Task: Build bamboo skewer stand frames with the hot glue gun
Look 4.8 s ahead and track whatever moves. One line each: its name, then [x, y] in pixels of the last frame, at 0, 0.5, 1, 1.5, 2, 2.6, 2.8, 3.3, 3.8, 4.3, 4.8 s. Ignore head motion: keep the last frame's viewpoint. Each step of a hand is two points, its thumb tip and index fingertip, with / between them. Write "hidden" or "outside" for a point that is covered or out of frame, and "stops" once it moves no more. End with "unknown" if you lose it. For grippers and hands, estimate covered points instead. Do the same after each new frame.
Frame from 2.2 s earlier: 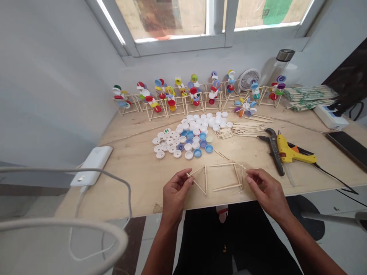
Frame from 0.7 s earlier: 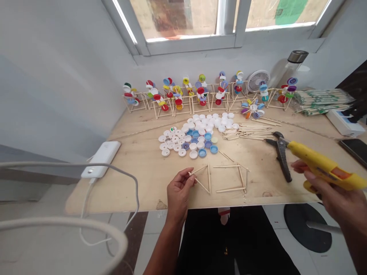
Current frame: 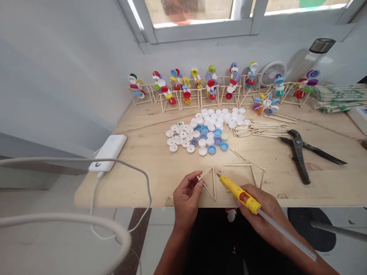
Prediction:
yellow hot glue gun: [239, 193] [233, 189] [231, 185] [231, 185] [231, 185] [232, 184] [233, 187] [240, 199] [238, 208] stops
right hand: [240, 202]/[240, 204] [235, 196]/[237, 200] [233, 193]/[235, 196] [231, 191]/[236, 196] [233, 192]/[237, 197] [232, 190]/[238, 197] [233, 193]/[240, 200] [240, 208]/[247, 214] [238, 217]/[246, 223] stops

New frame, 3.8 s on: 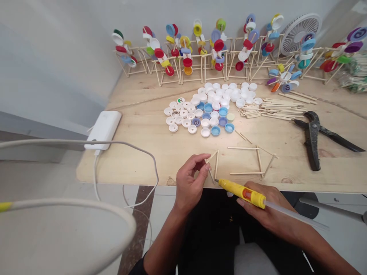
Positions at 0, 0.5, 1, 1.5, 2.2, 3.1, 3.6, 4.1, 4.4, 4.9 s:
yellow hot glue gun: [242, 192] [242, 192] [242, 193] [243, 194] [247, 192] [326, 167] outside [334, 142] [339, 146] [339, 146]

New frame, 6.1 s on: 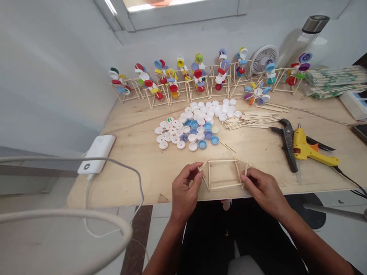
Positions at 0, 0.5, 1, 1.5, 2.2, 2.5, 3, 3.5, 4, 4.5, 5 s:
left hand: [202, 173]/[203, 165] [202, 174]/[202, 166] [203, 174]/[203, 166] [204, 175]/[204, 166] [203, 175]/[203, 167] [203, 175]/[203, 166] [204, 176]/[204, 167] [206, 176]/[207, 168] [209, 184]/[206, 175] [210, 184]/[210, 181] [210, 182]/[212, 179]
right hand: [242, 177]/[247, 187] [242, 177]/[247, 187] [241, 177]/[247, 187] [241, 178]/[245, 186] [245, 197]/[241, 194] [224, 195]/[217, 195] [226, 192]/[222, 196] [226, 193]/[221, 195] [226, 192]/[220, 195] [245, 175]/[238, 173] [224, 162]/[221, 163]

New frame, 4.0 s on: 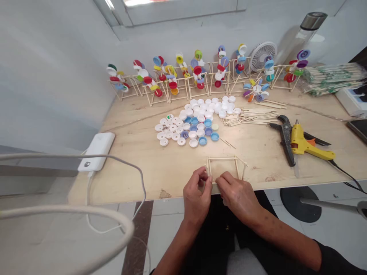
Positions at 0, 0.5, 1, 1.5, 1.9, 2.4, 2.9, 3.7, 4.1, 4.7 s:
left hand: [210, 178]/[207, 170] [211, 178]/[211, 176] [211, 177]/[212, 173] [211, 178]/[214, 174] [212, 177]/[213, 175] [212, 178]/[214, 178] [213, 178]/[211, 172] [212, 178]/[213, 172] [213, 178]/[213, 172] [212, 179]/[214, 176]
right hand: [226, 186]/[221, 189] [245, 168]/[239, 166] [224, 157]/[221, 159] [225, 159]/[222, 161] [224, 158]/[221, 161] [223, 158]/[220, 161] [247, 153]/[243, 154] [249, 192]/[241, 175] [219, 193]/[206, 177] [217, 188]/[204, 173]

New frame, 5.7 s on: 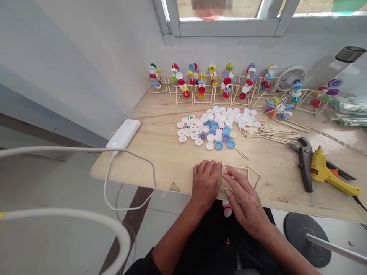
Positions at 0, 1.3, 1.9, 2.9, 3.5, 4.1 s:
right hand: [229, 192]/[221, 174] [229, 191]/[220, 173] [229, 191]/[220, 174] [231, 192]/[222, 175] [246, 205]/[239, 185] [261, 185]/[257, 175]

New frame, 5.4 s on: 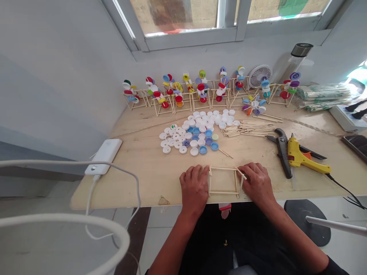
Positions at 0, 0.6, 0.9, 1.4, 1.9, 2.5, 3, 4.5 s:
triangular bamboo skewer frame: [210, 179] [209, 179] [209, 180] [203, 181] [155, 173] [147, 168] stops
bamboo skewer frame with two crossbars: [233, 181] [233, 181] [233, 181] [227, 184] [180, 173] [167, 171] stops
left hand: [203, 180]/[208, 167] [204, 190]/[204, 182] [209, 188]/[209, 182] [199, 190]/[204, 185] [151, 177]/[155, 173] [141, 176]/[135, 165] [186, 188]/[189, 177] [229, 161]/[233, 158]
right hand: [241, 172]/[238, 172] [250, 184]/[246, 181] [244, 189]/[241, 188] [229, 187]/[227, 185] [179, 177]/[177, 176] [188, 173]/[183, 168] [211, 183]/[211, 189] [250, 146]/[246, 145]

